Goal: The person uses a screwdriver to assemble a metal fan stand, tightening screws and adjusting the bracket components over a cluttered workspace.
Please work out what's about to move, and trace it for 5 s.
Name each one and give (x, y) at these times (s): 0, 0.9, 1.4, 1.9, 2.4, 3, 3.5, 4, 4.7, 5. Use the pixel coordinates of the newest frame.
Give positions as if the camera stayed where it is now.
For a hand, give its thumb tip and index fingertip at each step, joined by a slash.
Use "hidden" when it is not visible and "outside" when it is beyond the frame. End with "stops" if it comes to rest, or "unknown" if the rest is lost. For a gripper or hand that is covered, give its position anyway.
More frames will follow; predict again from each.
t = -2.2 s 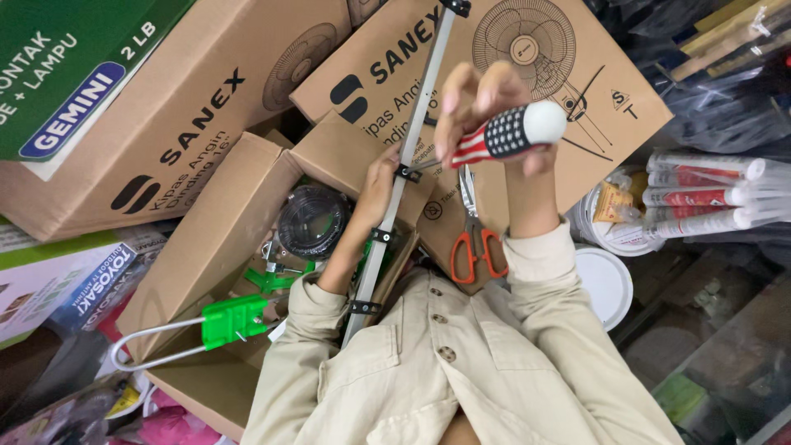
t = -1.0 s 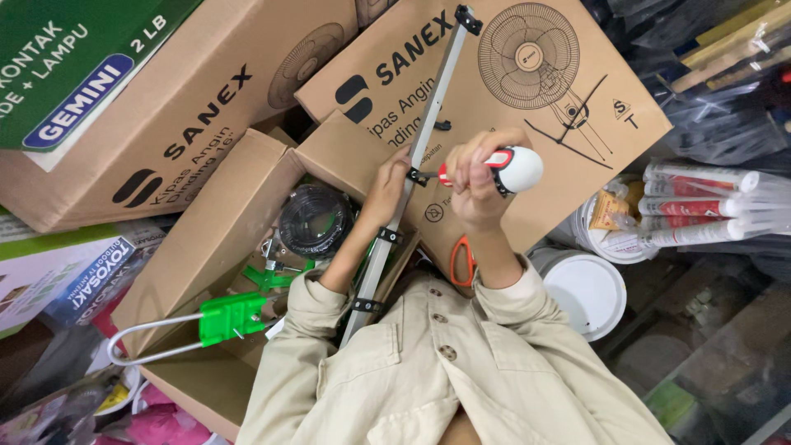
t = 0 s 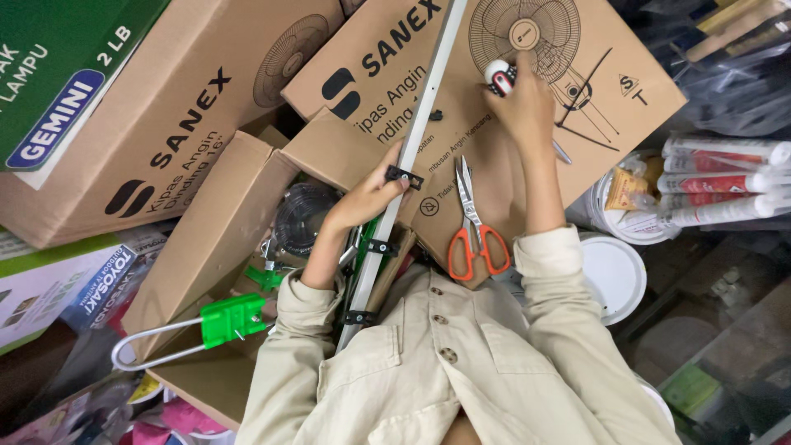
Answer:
screwdriver with American flag handle: (524, 105) (524, 104) (520, 101) (504, 107) stops
long metal bar with black brackets: (405, 163) (368, 152) (377, 150) (379, 161) (394, 180) (398, 185) (406, 186) (427, 176) (382, 209) (386, 229)
left hand: (405, 183)/(401, 138) (373, 164)/(378, 127) (374, 178)/(376, 128) (379, 168)/(380, 139) (390, 200)/(421, 147) (390, 206)/(424, 152) (406, 204)/(429, 156) (427, 197)/(445, 151) (400, 162)/(409, 196) (408, 189)/(418, 214)
right hand: (488, 89)/(515, 65) (492, 104)/(504, 68) (507, 105)/(516, 80) (511, 104)/(520, 80) (469, 174)/(464, 156) (454, 169)/(451, 156) (462, 171)/(454, 159) (471, 110)/(443, 128) (417, 150)/(406, 165) (459, 140)/(434, 144)

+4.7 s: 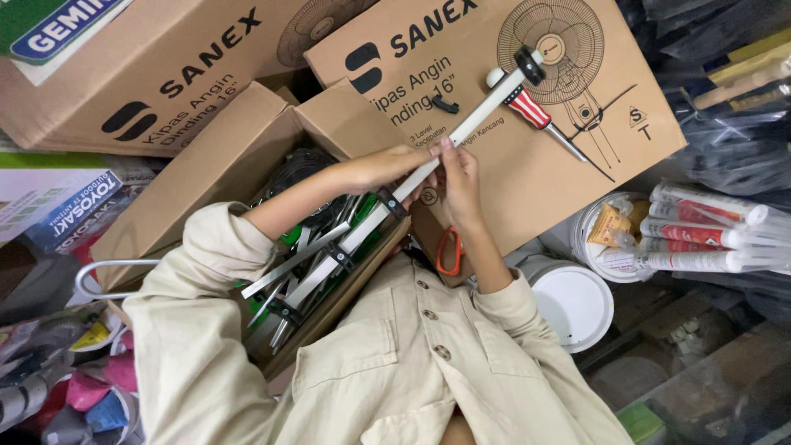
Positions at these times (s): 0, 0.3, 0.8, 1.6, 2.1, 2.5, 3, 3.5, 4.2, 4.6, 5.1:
long metal bar with black brackets: (404, 192) (406, 212) (400, 221) (398, 220) (398, 220) (390, 211) (392, 213) (395, 217) stops
small black plastic bracket: (445, 105) (445, 105) (445, 105) (445, 105) (445, 105) (445, 105) (499, 149) (452, 168) (445, 168) (450, 177) (445, 180)
left hand: (434, 148)/(433, 184) (439, 175)/(440, 203) (453, 183)/(467, 185) (447, 181)/(467, 170) (445, 183)/(468, 171) (436, 167)/(463, 157) (428, 158)/(464, 158) (434, 163)/(452, 174) (427, 156)/(450, 176) (433, 156)/(448, 190) (429, 155)/(449, 154)
right hand: (451, 141)/(435, 154) (496, 138)/(468, 138) (485, 147)/(462, 153) (477, 186)/(479, 165) (484, 171)/(492, 162) (478, 133)/(477, 116) (491, 157)/(500, 152) (454, 180)/(460, 160) (449, 183)/(447, 170) (447, 188)/(458, 167) (441, 190)/(455, 175)

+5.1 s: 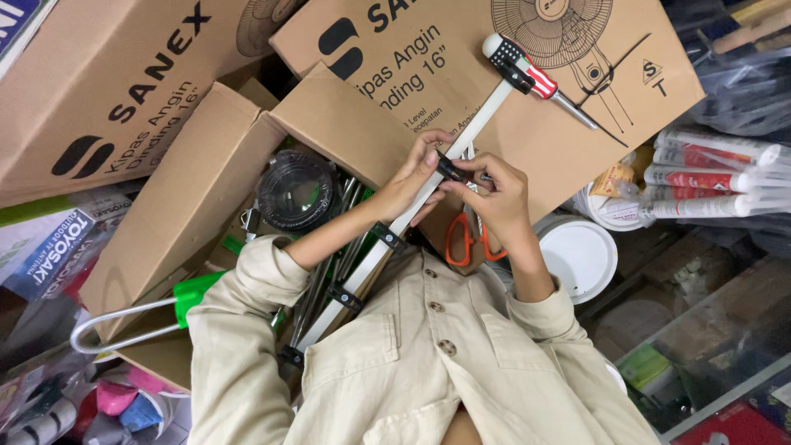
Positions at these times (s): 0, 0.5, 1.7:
left hand: (431, 150)/(453, 141) (433, 157)/(444, 157) (435, 160)/(446, 161)

